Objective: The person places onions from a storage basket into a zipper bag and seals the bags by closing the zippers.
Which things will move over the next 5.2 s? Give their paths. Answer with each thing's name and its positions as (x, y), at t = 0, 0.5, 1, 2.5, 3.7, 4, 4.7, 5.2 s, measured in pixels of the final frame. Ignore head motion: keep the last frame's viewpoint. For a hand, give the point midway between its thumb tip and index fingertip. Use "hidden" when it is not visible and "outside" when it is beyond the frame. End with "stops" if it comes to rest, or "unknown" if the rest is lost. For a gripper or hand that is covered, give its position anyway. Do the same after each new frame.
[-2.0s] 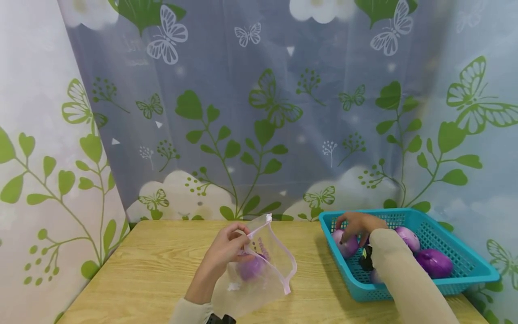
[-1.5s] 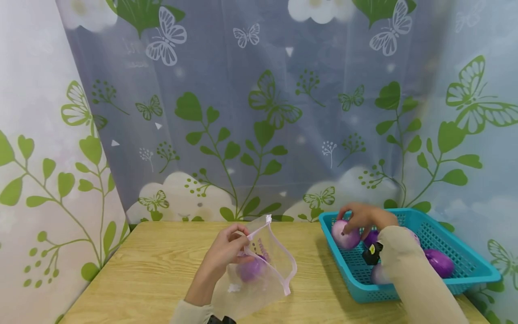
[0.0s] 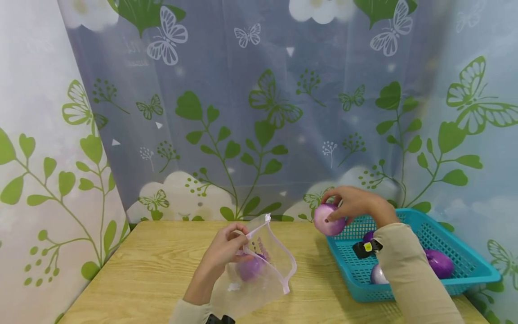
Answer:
pinkish purple onion: (329, 220) (314, 225) (296, 229) (267, 253) (258, 277) stops
left hand: (250, 234) (249, 234) (249, 233) (244, 230) (240, 224) (241, 226) (244, 228) (244, 230)
right hand: (320, 211) (307, 215) (291, 221) (265, 242) (270, 247) (277, 238) (306, 228) (323, 226)

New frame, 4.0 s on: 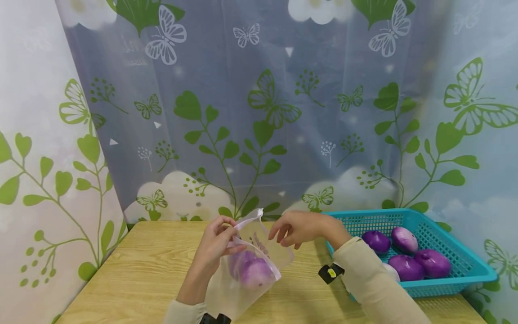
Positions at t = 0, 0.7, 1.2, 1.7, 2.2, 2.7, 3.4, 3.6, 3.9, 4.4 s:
whitish onion: (392, 273) (392, 273) (392, 273) (392, 273) (392, 273) (382, 271) (371, 272) (367, 272) (363, 272) (361, 265)
right hand: (276, 238) (305, 228) (322, 226) (341, 226) (354, 233) (366, 253) (362, 259) (356, 260) (347, 261) (346, 250)

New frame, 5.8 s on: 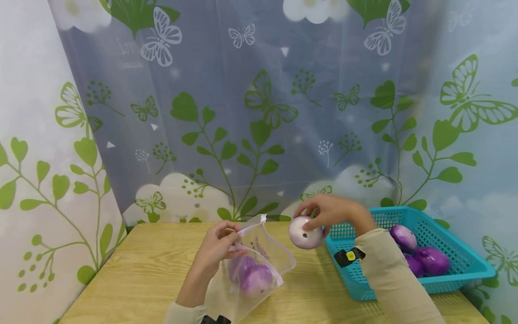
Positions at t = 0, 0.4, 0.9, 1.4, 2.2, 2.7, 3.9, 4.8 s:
whitish onion: (306, 232) (288, 239) (275, 246) (271, 250) (267, 253) (260, 259) (264, 266) (264, 266)
right hand: (297, 221) (280, 228) (269, 236) (265, 241) (264, 243) (262, 246) (275, 240) (312, 223)

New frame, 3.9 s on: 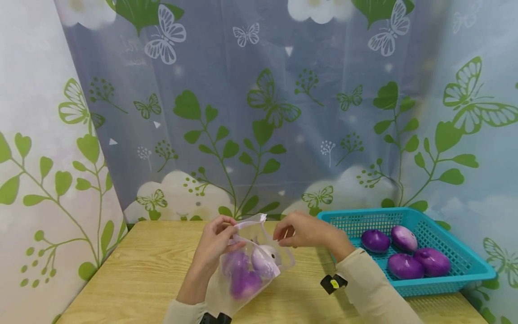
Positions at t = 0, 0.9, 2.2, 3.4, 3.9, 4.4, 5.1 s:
purple onion with pale side: (375, 240) (375, 240) (375, 241) (362, 243) (359, 244) (357, 246) (354, 249)
right hand: (277, 239) (314, 223) (368, 227) (354, 232) (352, 233) (347, 234) (343, 237)

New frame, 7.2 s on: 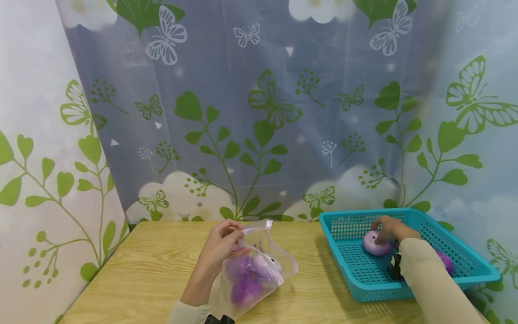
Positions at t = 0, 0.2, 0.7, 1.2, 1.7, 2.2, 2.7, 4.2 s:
purple onion with pale side: (376, 243) (373, 243) (360, 244) (359, 242) (350, 232) (334, 224) (309, 229) (274, 254)
right hand: (368, 231) (362, 231) (349, 229) (347, 228) (337, 220) (323, 213) (299, 218) (269, 242)

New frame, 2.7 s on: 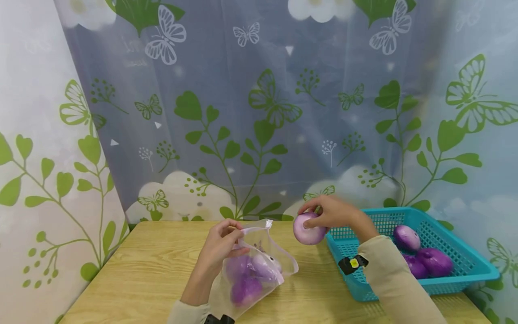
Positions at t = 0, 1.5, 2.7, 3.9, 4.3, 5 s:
purple onion with pale side: (309, 229) (274, 254) (263, 257) (248, 281) stops
right hand: (299, 217) (269, 242) (268, 244) (264, 258) (274, 251) (305, 230)

